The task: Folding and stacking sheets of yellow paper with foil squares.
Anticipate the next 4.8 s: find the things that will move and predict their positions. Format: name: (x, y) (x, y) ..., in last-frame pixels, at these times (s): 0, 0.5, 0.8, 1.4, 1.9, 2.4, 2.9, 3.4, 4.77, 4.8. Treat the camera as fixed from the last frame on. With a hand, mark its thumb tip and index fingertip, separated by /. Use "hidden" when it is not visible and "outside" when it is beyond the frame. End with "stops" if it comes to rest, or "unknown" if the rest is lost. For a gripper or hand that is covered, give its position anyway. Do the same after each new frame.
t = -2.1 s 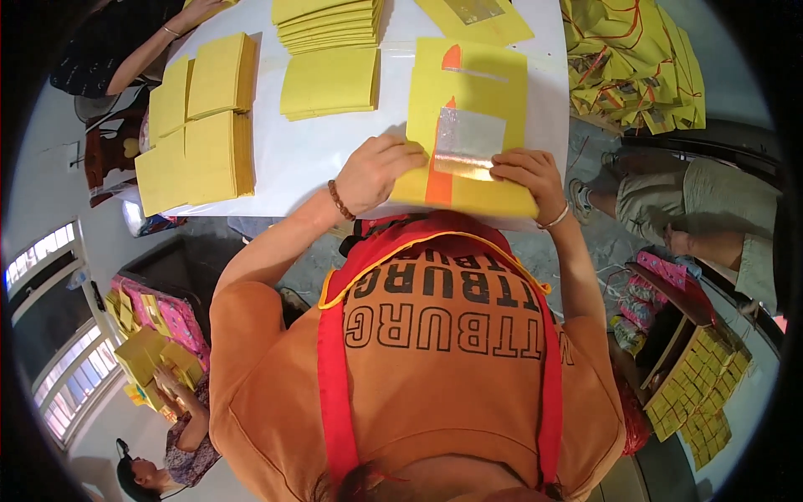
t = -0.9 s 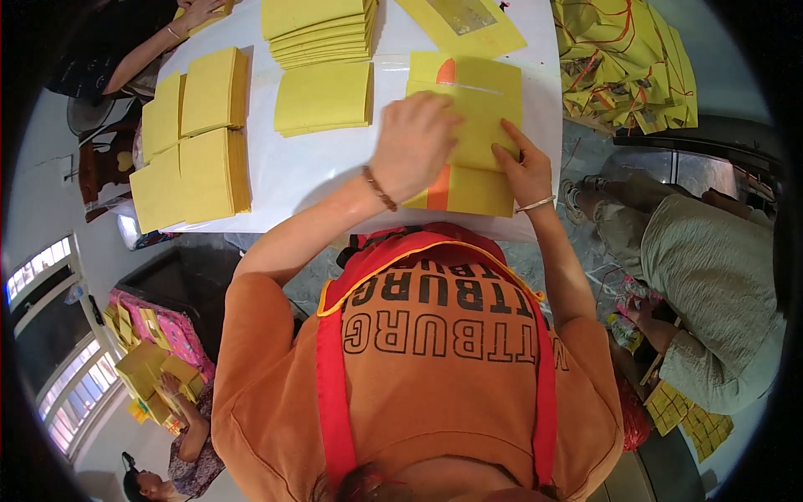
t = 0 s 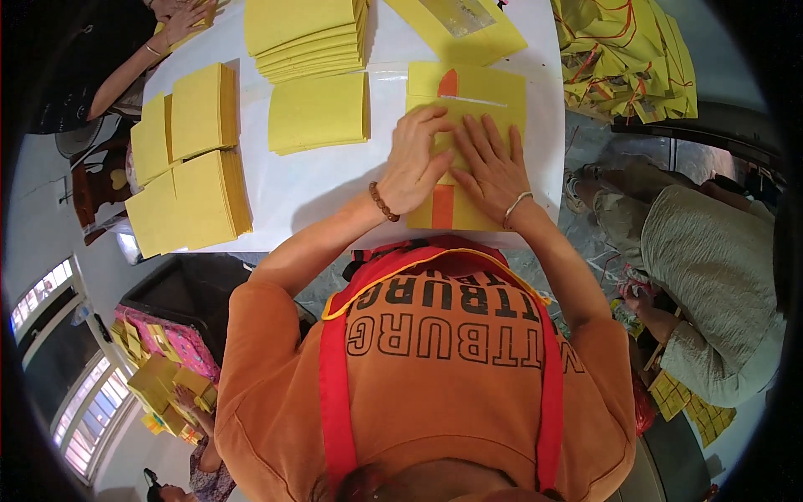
yellow paper sheet with foil square: (464, 142) (460, 143) (454, 135) (323, 107) (325, 106) (317, 106) stops
left hand: (455, 160)/(453, 122) (461, 181)/(485, 146) (433, 151)/(455, 122) (326, 137)/(335, 104) (331, 139)/(343, 111) (410, 188)/(421, 162) (427, 207)/(425, 198) (421, 187)/(420, 190) (414, 156)/(400, 174) (413, 153)/(399, 173)
right hand: (457, 170)/(461, 127) (486, 158)/(481, 116) (546, 136)/(557, 100) (511, 158)/(504, 139) (499, 170)/(494, 152) (491, 169)/(486, 160) (513, 158)/(490, 164) (534, 162)/(492, 160) (502, 163)/(508, 145) (501, 162)/(507, 143)

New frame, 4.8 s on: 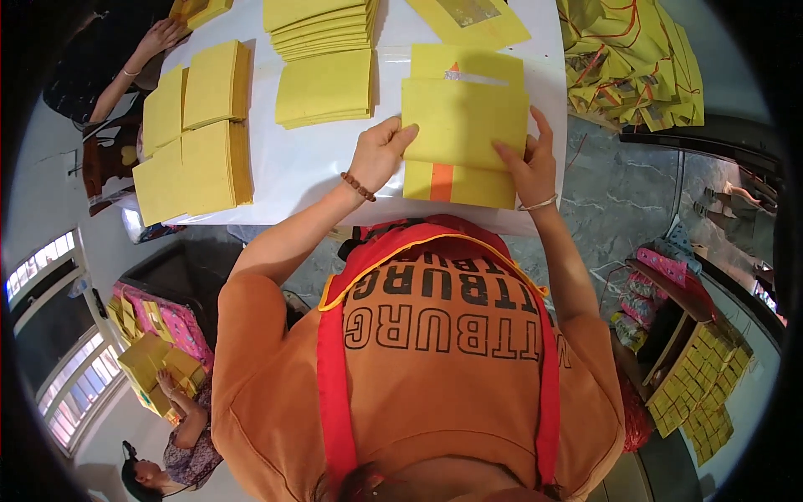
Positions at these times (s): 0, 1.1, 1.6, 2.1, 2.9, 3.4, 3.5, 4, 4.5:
yellow paper sheet with foil square: (464, 124) (464, 127) (464, 128) (463, 128) (331, 83) (331, 84) (333, 84) (325, 78) (325, 78)
left hand: (414, 129)/(399, 148) (475, 159)/(490, 126) (470, 161)/(481, 126) (444, 163)/(462, 139) (320, 109)/(339, 79) (344, 117)/(345, 85) (343, 117)/(351, 89) (350, 115)/(348, 92) (427, 195)/(438, 176)
right hand: (501, 142)/(508, 125) (496, 146)/(505, 125) (472, 150)/(482, 109) (472, 151)/(480, 111) (538, 134)/(533, 114) (511, 144)/(509, 124) (509, 147)/(510, 123) (488, 159)/(486, 143) (491, 158)/(486, 149)

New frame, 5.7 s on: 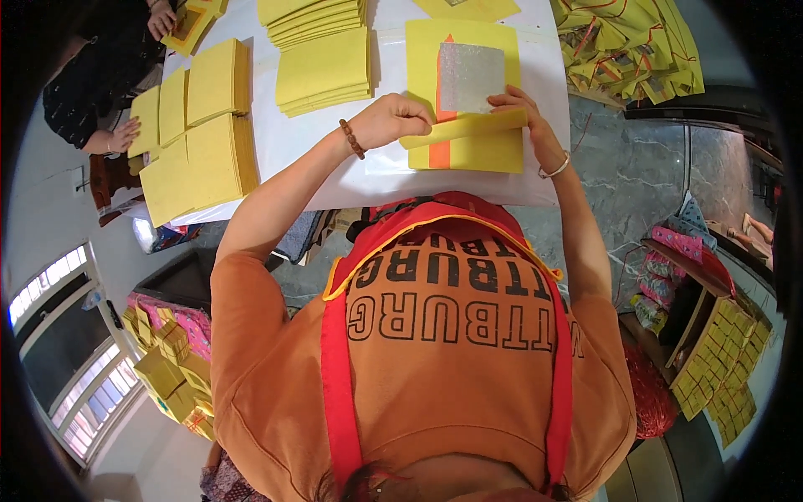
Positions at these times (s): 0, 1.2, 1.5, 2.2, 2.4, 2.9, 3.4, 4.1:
yellow paper sheet with foil square: (464, 88) (467, 99) (464, 99) (463, 99) (464, 96) (469, 101) (452, 92) (444, 77)
left hand: (427, 128)/(429, 133) (419, 109)/(419, 117) (418, 103)/(416, 121) (479, 127)/(478, 94) (475, 128)/(477, 99) (455, 127)/(453, 94) (420, 108)/(420, 78) (419, 89)/(419, 57)
right hand: (516, 120)/(494, 116) (504, 116)/(502, 111) (505, 106)/(517, 90) (502, 110)/(510, 99) (500, 109)/(508, 100) (447, 120)/(456, 84) (430, 123)/(437, 86) (418, 95)/(422, 61)

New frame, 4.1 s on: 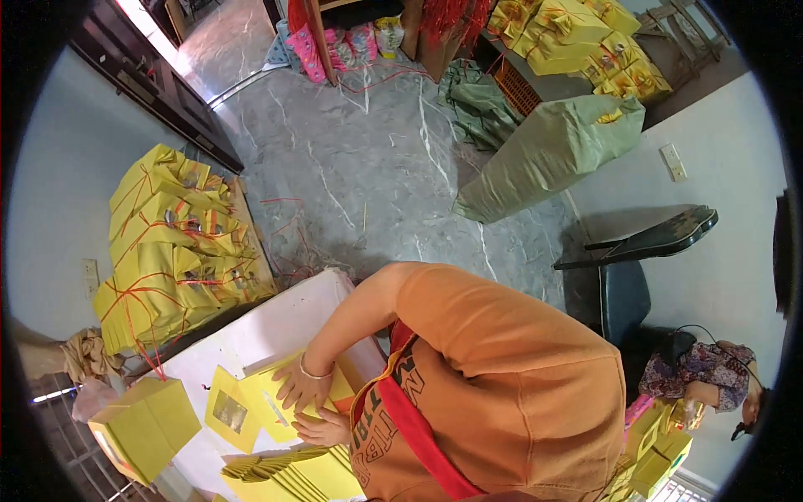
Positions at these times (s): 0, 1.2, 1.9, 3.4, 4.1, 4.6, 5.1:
yellow paper sheet with foil square: (299, 395) (301, 392) (297, 391) (331, 466) stops
left hand: (317, 408)/(295, 415) (333, 399)/(314, 393) (330, 397)/(313, 394) (355, 458)/(330, 462) (350, 456)/(329, 466) (359, 396)/(342, 397) (340, 406)/(345, 401)
right hand: (321, 408)/(297, 412) (313, 404)/(295, 407) (310, 404)/(292, 401) (321, 355)/(301, 370) (318, 364)/(299, 375) (310, 366)/(301, 372) (269, 352)/(294, 365)

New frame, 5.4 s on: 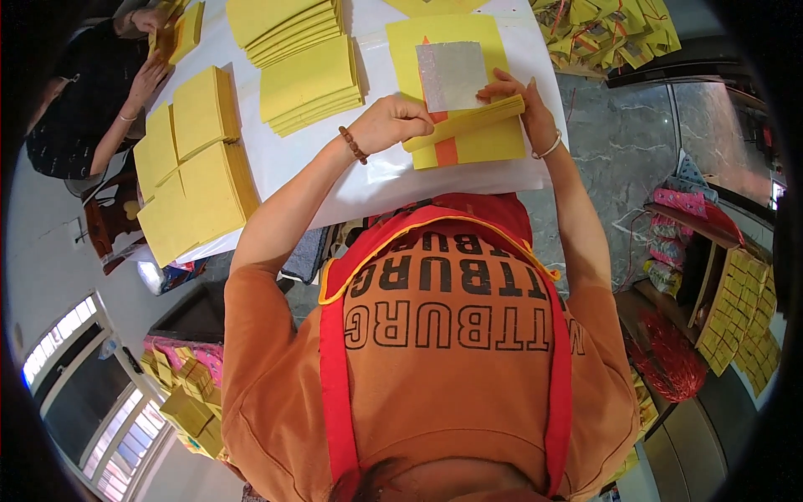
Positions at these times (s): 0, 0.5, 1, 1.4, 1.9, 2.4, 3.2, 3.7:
left hand: (429, 129)/(427, 136) (422, 112)/(426, 118) (415, 113)/(429, 105) (404, 114)/(427, 95) (408, 136)/(413, 127) (408, 116)/(403, 128) (430, 117)/(424, 81) (461, 132)/(464, 96)
right hand: (530, 80)/(484, 86) (491, 120)/(485, 83) (498, 117)/(489, 106) (500, 117)/(491, 103) (502, 143)/(495, 128) (491, 117)/(495, 92) (490, 114)/(493, 94) (469, 118)/(472, 74)

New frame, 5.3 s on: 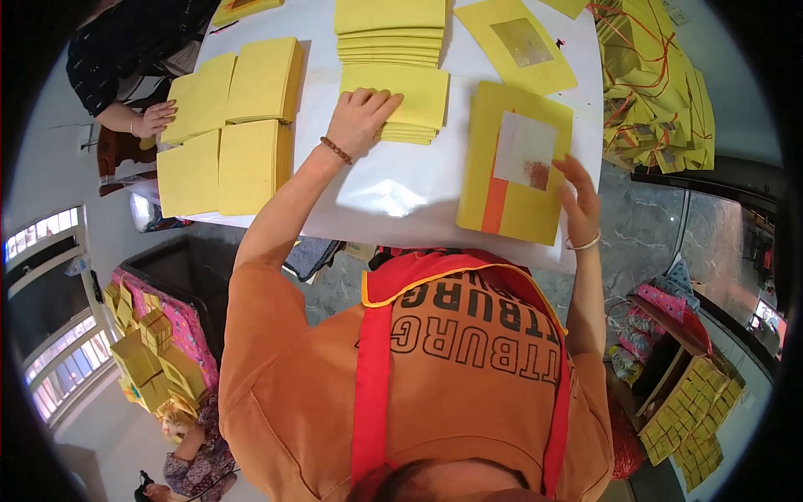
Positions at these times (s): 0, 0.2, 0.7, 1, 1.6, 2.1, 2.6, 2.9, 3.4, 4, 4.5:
yellow paper sheet with foil square: (517, 161) (517, 161) (517, 161) (517, 161) (515, 162) (515, 158) (516, 161) (520, 157) (510, 191) (511, 162) (512, 163)
left hand: (379, 115)/(398, 93) (375, 116)/(396, 92) (402, 138)/(395, 99) (396, 123)/(395, 98) (479, 226)/(493, 208) (481, 208)/(478, 204) (484, 195)/(481, 197) (482, 188)/(486, 183) (454, 206)/(481, 196) (478, 154)/(474, 164) (477, 161)/(471, 170)
right hand: (567, 183)/(572, 157) (545, 194)/(547, 170) (539, 200)/(538, 179) (532, 203)/(534, 184) (539, 193)/(534, 183) (576, 184)/(540, 181) (573, 187)/(542, 176) (542, 196)/(541, 175) (542, 226)/(542, 213) (547, 190)/(553, 175) (545, 190)/(553, 172)

